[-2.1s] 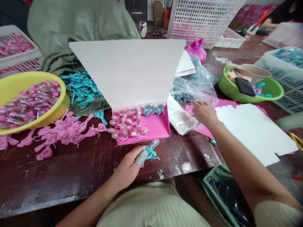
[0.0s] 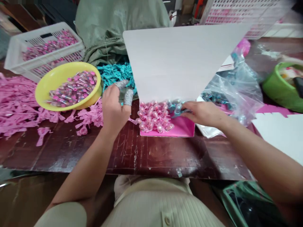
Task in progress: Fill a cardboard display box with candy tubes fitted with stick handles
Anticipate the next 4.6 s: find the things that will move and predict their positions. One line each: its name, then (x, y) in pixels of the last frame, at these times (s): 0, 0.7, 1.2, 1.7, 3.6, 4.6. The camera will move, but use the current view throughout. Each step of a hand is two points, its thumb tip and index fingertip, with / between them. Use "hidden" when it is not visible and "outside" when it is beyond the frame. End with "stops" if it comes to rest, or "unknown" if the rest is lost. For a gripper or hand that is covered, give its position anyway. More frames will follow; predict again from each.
pair of teal stick handles: hidden (126, 99) (142, 118) (170, 151) (168, 131) (180, 139)
clear candy tube with teal cap: hidden hidden hidden (240, 111) (174, 121) (189, 129)
clear candy tube with teal cap: hidden hidden hidden hidden (214, 111) (201, 168)
left hand: (133, 95)/(130, 86) (127, 105)/(124, 101) unknown
right hand: (183, 113)/(181, 111) (175, 112)/(176, 110) unknown

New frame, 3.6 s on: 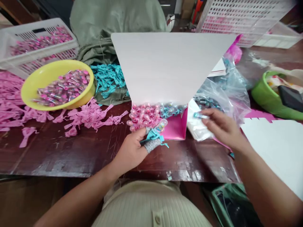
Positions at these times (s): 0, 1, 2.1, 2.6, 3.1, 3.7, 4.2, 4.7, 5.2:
pair of teal stick handles: (155, 136) (166, 144) (176, 161) (167, 151) (163, 147) (170, 151) (167, 148) (160, 158) (159, 165)
clear candy tube with teal cap: (161, 125) (175, 134) (184, 154) (172, 143) (166, 139) (179, 146) (175, 140) (170, 151) (171, 161)
clear candy tube with teal cap: (200, 116) (184, 174) hidden hidden hidden hidden hidden hidden hidden
clear candy tube with teal cap: hidden hidden hidden hidden hidden (182, 156) (179, 151) (172, 165) (170, 169)
left hand: (159, 142)/(157, 141) (173, 150)/(169, 152) (181, 168)/(177, 166) (173, 158)/(170, 155) (169, 153)/(166, 151) (169, 154)/(170, 153) (169, 152)/(166, 153) (160, 163)/(161, 163) (155, 166)/(154, 169)
right hand: (200, 120)/(196, 114) (191, 143)/(183, 138) (219, 113)/(216, 116) unknown

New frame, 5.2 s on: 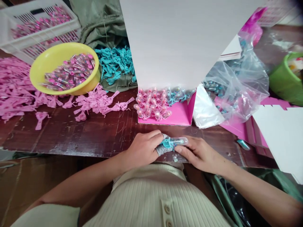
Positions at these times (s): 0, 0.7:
pair of teal stick handles: (167, 144) (191, 141)
clear candy tube with teal cap: (179, 141) (197, 134)
clear candy tube with teal cap: (179, 147) (203, 141)
left hand: (164, 145)/(163, 148) (183, 138)/(178, 142)
right hand: (177, 149)/(180, 153) (209, 143)/(196, 129)

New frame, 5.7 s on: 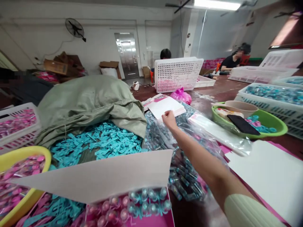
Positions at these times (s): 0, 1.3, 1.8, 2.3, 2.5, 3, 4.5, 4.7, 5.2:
pink display box with white lid: (125, 192) (125, 192) (125, 192) (139, 172) (142, 167) (144, 170) stops
clear plastic bag of teal candy tubes: (185, 161) (185, 161) (190, 166) (197, 171) (199, 173) (198, 186) stops
flat white cardboard sheet: (167, 107) (198, 124) stops
right hand: (161, 114)/(163, 116) (193, 156)/(190, 149) unknown

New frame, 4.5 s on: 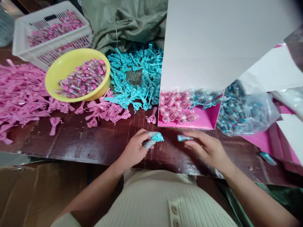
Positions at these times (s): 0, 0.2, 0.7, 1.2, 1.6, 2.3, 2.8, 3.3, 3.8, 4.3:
pair of teal stick handles: (157, 137) (166, 141) (179, 140) (184, 140) (189, 138) (197, 135) (196, 106) (197, 108) hidden hidden
clear candy tube with teal cap: (184, 138) (177, 138) (187, 139) (190, 132) (196, 132) (212, 130) (204, 102) (201, 103) hidden hidden
clear candy tube with teal cap: hidden hidden hidden hidden (207, 143) (217, 138) (209, 106) (207, 106) hidden hidden
left hand: (154, 141)/(158, 139) (164, 145)/(170, 142) (174, 142)/(182, 139) (190, 145)/(187, 140) (198, 146)/(195, 141) (202, 142)/(203, 134) (177, 121)/(183, 122) (182, 119)/(190, 119) (171, 115)/(173, 111) (139, 100)/(143, 98)
right hand: (186, 145)/(182, 136) (178, 144)/(173, 137) (194, 138)/(189, 136) (225, 108)/(225, 104) (202, 149)/(199, 141) (216, 143)/(206, 128) (209, 107)/(211, 107) (202, 109)/(204, 109) (199, 107)/(199, 107) (200, 108)/(199, 106)

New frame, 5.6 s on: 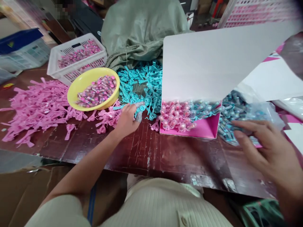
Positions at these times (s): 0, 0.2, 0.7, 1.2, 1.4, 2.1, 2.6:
pair of teal stick handles: (140, 110) (164, 139) (176, 144) (189, 151) (191, 150) (191, 147) (188, 143)
clear candy tube with teal cap: (238, 131) (197, 143) (190, 148) (200, 150) (204, 150) (197, 141) (194, 137)
clear candy tube with teal cap: hidden hidden hidden hidden hidden (225, 129) (203, 148)
left hand: (141, 116)/(146, 107) (162, 143)/(165, 127) (180, 149)/(180, 142) (188, 152)/(189, 158) (190, 152)/(193, 156) (194, 148)/(192, 148) (198, 153)/(192, 149)
right hand: (234, 137)/(228, 123) (201, 149)/(195, 137) (195, 154)/(189, 142) (204, 157)/(196, 147) (206, 156)/(199, 147) (225, 130)/(223, 126) (212, 155)/(208, 145)

